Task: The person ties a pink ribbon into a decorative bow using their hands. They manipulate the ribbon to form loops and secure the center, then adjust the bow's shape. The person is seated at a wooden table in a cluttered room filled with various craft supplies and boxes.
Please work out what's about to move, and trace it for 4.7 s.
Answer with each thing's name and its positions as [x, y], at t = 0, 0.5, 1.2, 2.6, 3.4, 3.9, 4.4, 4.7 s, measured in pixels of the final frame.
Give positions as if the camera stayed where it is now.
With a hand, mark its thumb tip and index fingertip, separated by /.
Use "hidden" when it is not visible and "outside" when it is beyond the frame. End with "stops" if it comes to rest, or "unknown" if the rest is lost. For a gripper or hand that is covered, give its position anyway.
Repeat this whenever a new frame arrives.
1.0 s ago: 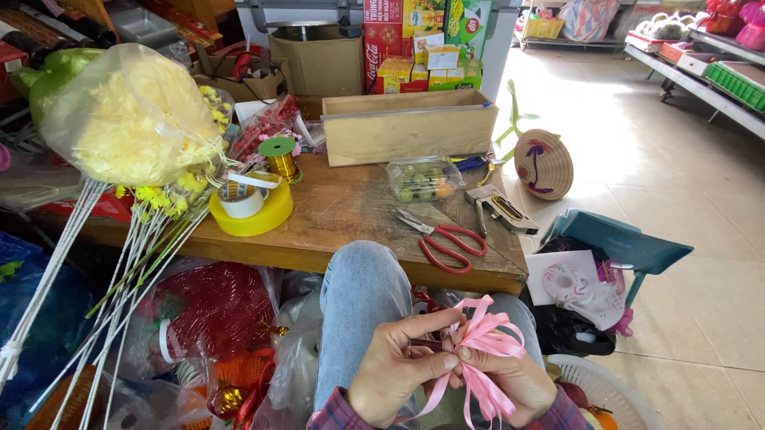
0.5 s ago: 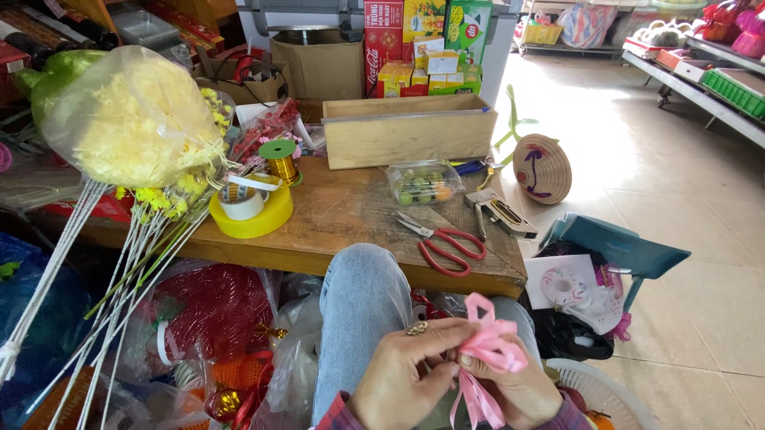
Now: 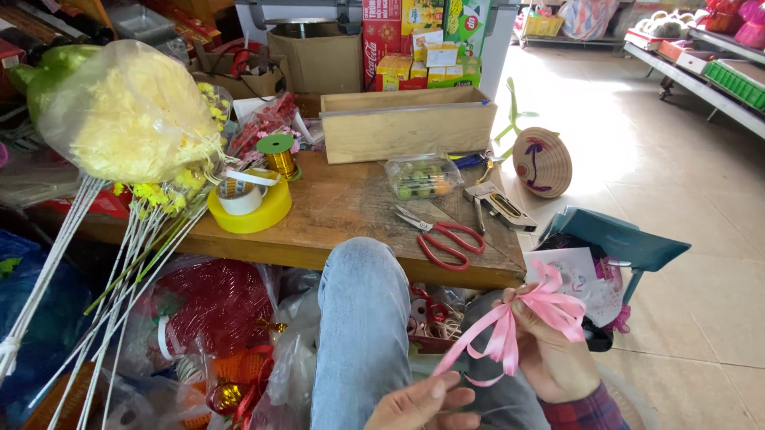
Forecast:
pink ribbon bow: [526, 313] [580, 283] [559, 296] [544, 317] [479, 337] stops
left hand: [444, 382]/[461, 376] [469, 328]/[487, 312] [432, 310]/[426, 283] [390, 298]/[401, 287] [439, 330]/[440, 318] [450, 346]/[447, 314] [454, 347]/[451, 312] [457, 350]/[454, 312]
right hand: [514, 304]/[518, 294] [574, 270]/[607, 236] [550, 295]/[569, 260] [540, 311]/[548, 295] [463, 338]/[461, 327] [457, 339]/[452, 319] [459, 340]/[452, 327] [459, 340]/[454, 325]

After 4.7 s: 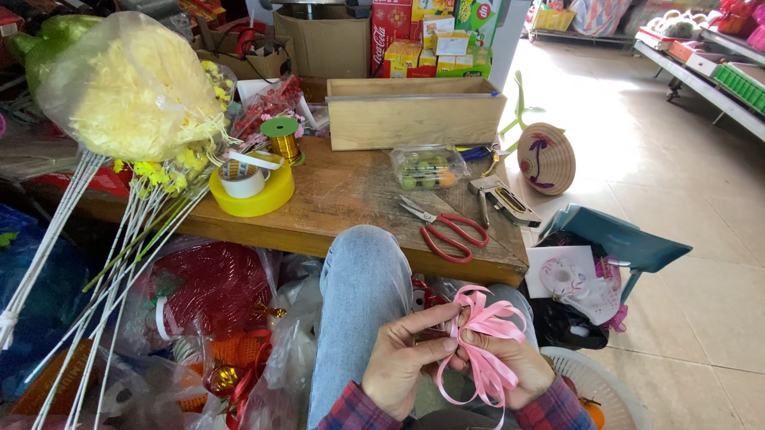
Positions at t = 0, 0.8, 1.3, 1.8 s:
pink ribbon bow: [480, 334] [475, 321] [476, 319] [483, 312]
left hand: [460, 344]/[458, 306] [462, 331]/[452, 321] [465, 333]/[456, 324] [471, 333]/[463, 319]
right hand: [461, 334]/[456, 319] [464, 325]/[459, 291] [468, 324]/[475, 284] [468, 319]/[469, 302]

